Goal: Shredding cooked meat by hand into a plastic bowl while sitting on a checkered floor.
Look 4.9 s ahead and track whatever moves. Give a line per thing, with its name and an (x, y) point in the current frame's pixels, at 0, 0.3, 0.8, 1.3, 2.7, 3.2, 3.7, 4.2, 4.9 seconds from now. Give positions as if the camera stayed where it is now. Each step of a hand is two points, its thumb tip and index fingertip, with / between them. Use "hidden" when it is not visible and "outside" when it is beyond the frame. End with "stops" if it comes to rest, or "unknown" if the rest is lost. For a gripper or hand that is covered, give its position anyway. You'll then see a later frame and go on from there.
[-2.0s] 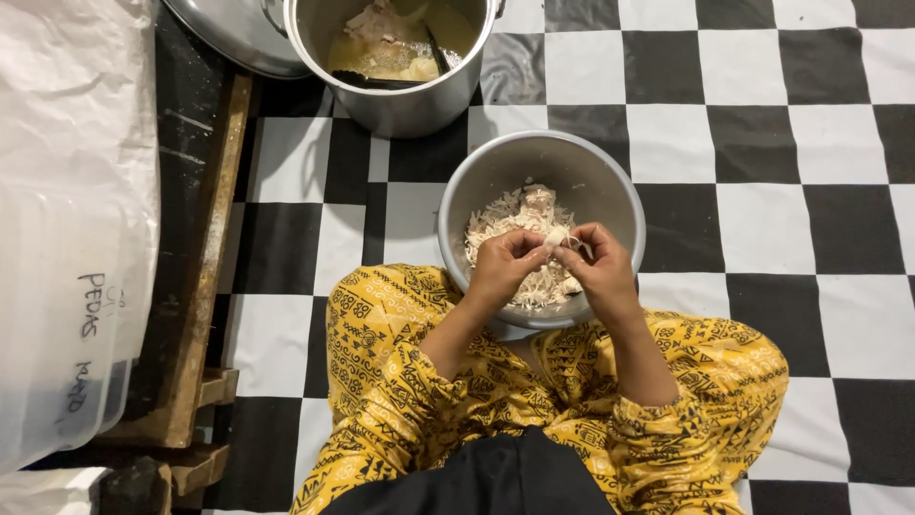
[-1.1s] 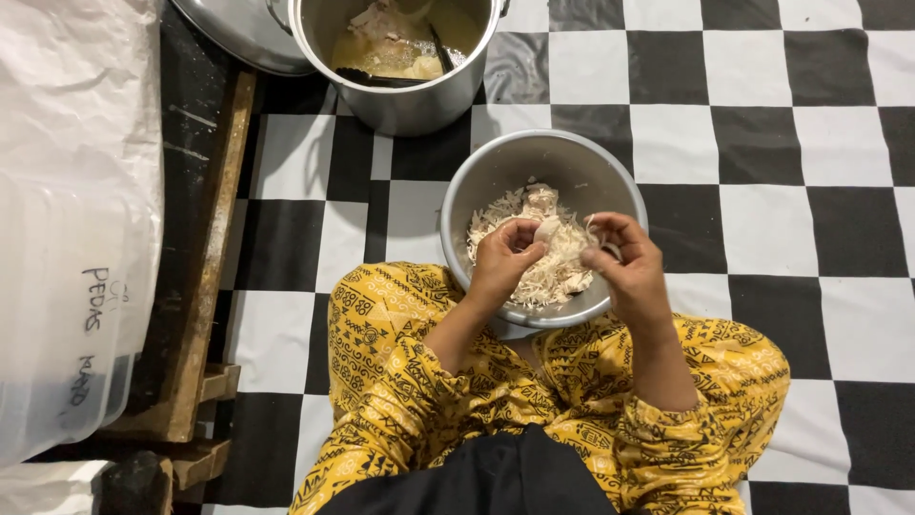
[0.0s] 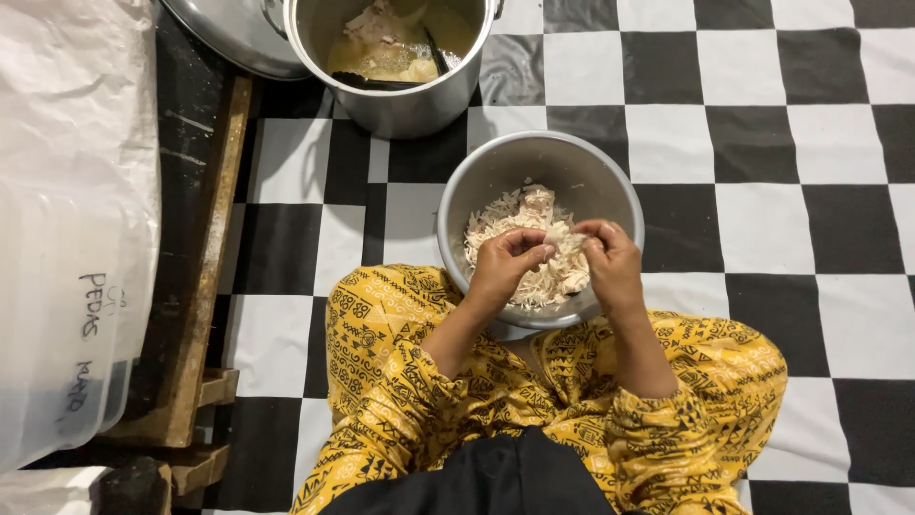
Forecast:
piece of cooked chicken: (553, 243) (552, 245) (555, 250) (557, 252) (561, 248) (607, 226) hidden hidden hidden
left hand: (551, 252)/(550, 240) (550, 251)/(547, 246) (552, 254)/(551, 246) (552, 254)/(550, 246) (553, 254)/(551, 245) (565, 279)/(563, 276) (561, 255)/(558, 248) (544, 258)/(543, 241) (552, 258)/(548, 230)
right hand: (586, 245)/(571, 234) (556, 253)/(564, 239) (557, 254)/(563, 243) (558, 255)/(561, 245) (566, 251)/(566, 241) (608, 223)/(616, 210) (560, 260)/(576, 242) (557, 263)/(561, 248) (558, 260)/(559, 247)

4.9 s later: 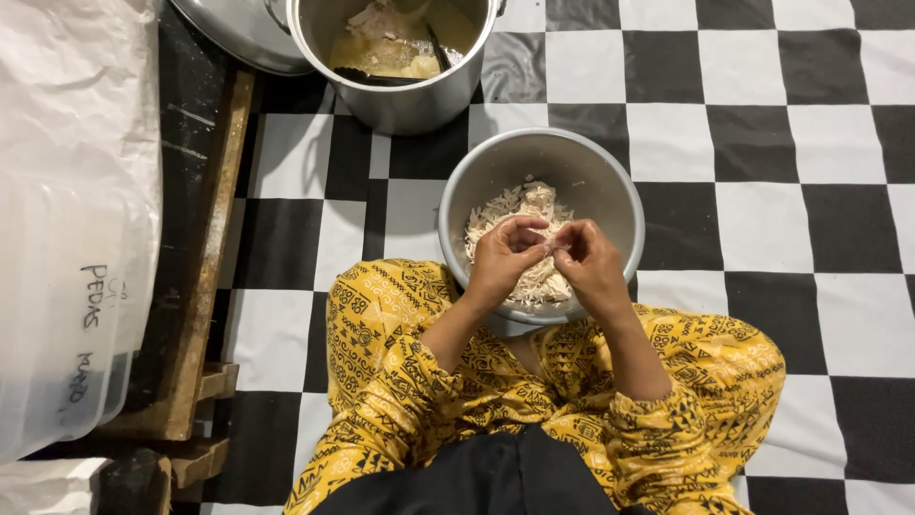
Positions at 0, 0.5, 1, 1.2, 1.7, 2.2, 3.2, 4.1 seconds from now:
piece of cooked chicken: hidden hidden hidden hidden (558, 246) (555, 249) (557, 242) (538, 238)
left hand: (550, 251)/(546, 224) (546, 245)/(534, 205) (559, 278)/(576, 273) (554, 274)/(555, 279) (553, 246)/(549, 245) (549, 255)/(547, 231) (546, 247)/(535, 203) (527, 253)/(521, 202)
right hand: (556, 254)/(557, 241) (572, 243)/(565, 234) (597, 237)/(592, 229) (587, 233)/(587, 226) (553, 257)/(558, 230) (559, 257)/(563, 240) (564, 243)/(562, 233) (549, 247)/(552, 225)

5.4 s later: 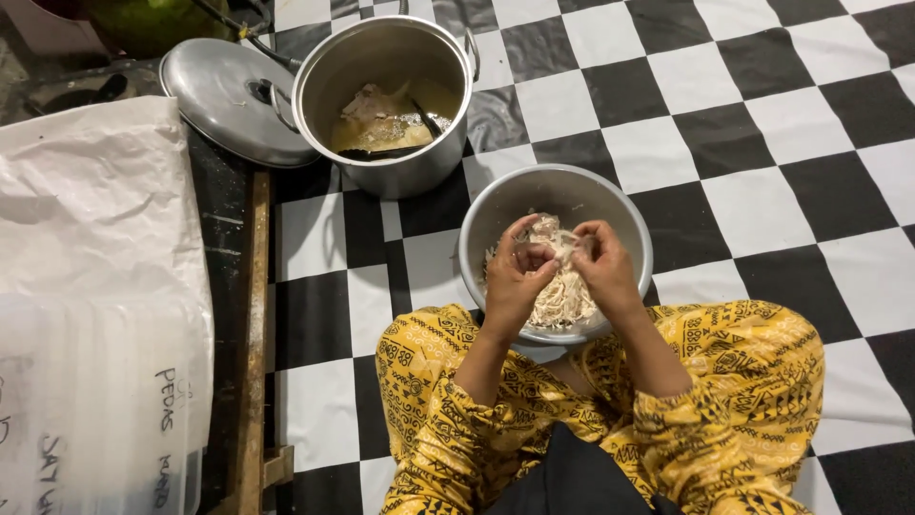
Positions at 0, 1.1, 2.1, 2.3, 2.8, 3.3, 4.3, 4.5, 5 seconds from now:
piece of cooked chicken: hidden hidden hidden hidden (560, 263) (562, 263) (587, 247) (590, 246) (575, 258)
left hand: (561, 267)/(532, 214) (564, 264)/(532, 214) (562, 270)/(542, 232) (558, 269)/(541, 240) (548, 264)/(541, 253) (558, 268)/(553, 258) (567, 284)/(566, 272) (556, 265)/(554, 254) (562, 268)/(550, 237)
right hand: (574, 259)/(574, 238) (587, 255)/(577, 248) (565, 265)/(567, 252) (570, 266)/(570, 251) (585, 263)/(577, 242) (568, 272)/(563, 254) (583, 258)/(580, 237) (590, 253)/(586, 238) (570, 266)/(568, 246)

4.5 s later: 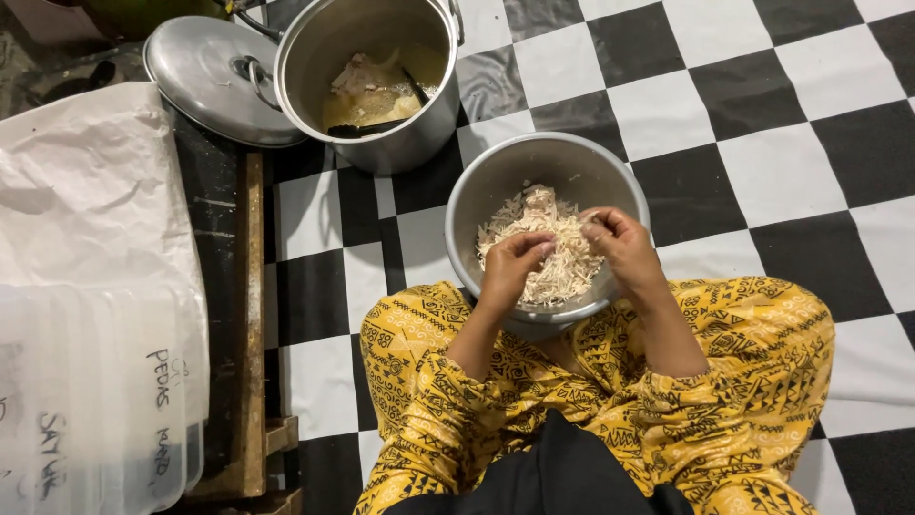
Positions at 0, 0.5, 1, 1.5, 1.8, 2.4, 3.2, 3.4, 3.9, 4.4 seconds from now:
piece of cooked chicken: (583, 227) (569, 240) (560, 247) (544, 243) (557, 239) (566, 243) stops
left hand: (550, 249)/(549, 236) (554, 252)/(541, 219) (555, 249)/(545, 236) (536, 242)/(537, 227) (548, 247)/(535, 217) (552, 248)/(535, 212) (552, 246)/(526, 200) (553, 250)/(527, 203) stops
right hand: (583, 236)/(580, 219) (567, 249)/(563, 228) (570, 239)/(567, 222) (568, 237)/(571, 234) (559, 239)/(569, 213) (570, 243)/(565, 227) (563, 248)/(559, 236) (555, 255)/(558, 241) stops

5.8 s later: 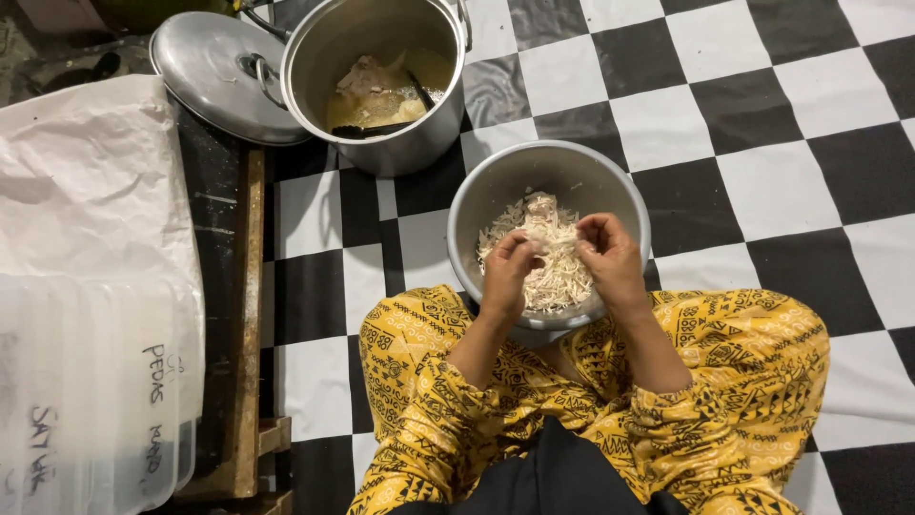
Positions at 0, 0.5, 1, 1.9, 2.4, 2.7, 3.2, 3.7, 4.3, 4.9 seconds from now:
left hand: (539, 243)/(537, 237) (556, 257)/(541, 235) (543, 246)/(541, 234) (544, 253)/(545, 247) (553, 241)/(550, 236) (543, 234)/(545, 232) (551, 231)/(555, 226) (550, 243)/(534, 211) (555, 247)/(541, 215) (550, 242)/(532, 210)
right hand: (577, 248)/(579, 227) (559, 259)/(564, 233) (553, 258)/(558, 242) (572, 251)/(563, 232) (559, 243)/(558, 226) (567, 236)/(565, 222) (561, 242)/(552, 224) (583, 225)/(584, 223) (586, 239)/(579, 221) (589, 233)/(584, 218)

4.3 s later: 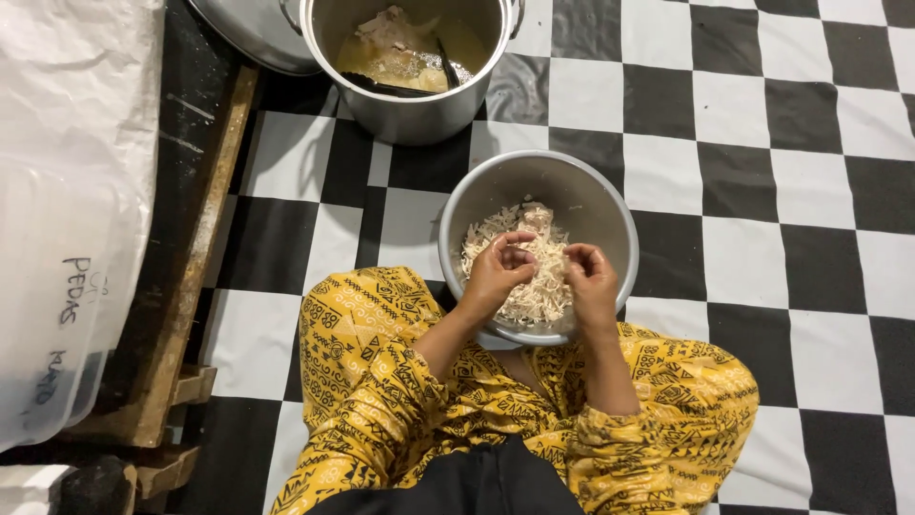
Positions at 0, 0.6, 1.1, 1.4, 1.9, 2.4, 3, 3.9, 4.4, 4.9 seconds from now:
piece of cooked chicken: (530, 262) (530, 262) (544, 268) (544, 266) (544, 268) (547, 264) (543, 267) (547, 259) (551, 267) hidden
left hand: (538, 271)/(530, 235) (536, 265)/(524, 227) (539, 273)/(534, 235) (538, 268)/(526, 222) (538, 268)/(529, 220) (537, 268)/(526, 220) (543, 269)/(533, 221) (536, 261)/(533, 227) (549, 269)/(541, 226) (545, 285)/(554, 260)
right hand: (567, 270)/(566, 252) (578, 267)/(576, 252) (553, 274)/(553, 258) (552, 275)/(553, 266) (546, 280)/(551, 267) (563, 270)/(559, 262) (546, 272)/(550, 262) (566, 271)/(559, 262) (553, 271)/(555, 249) (590, 263)/(578, 254)

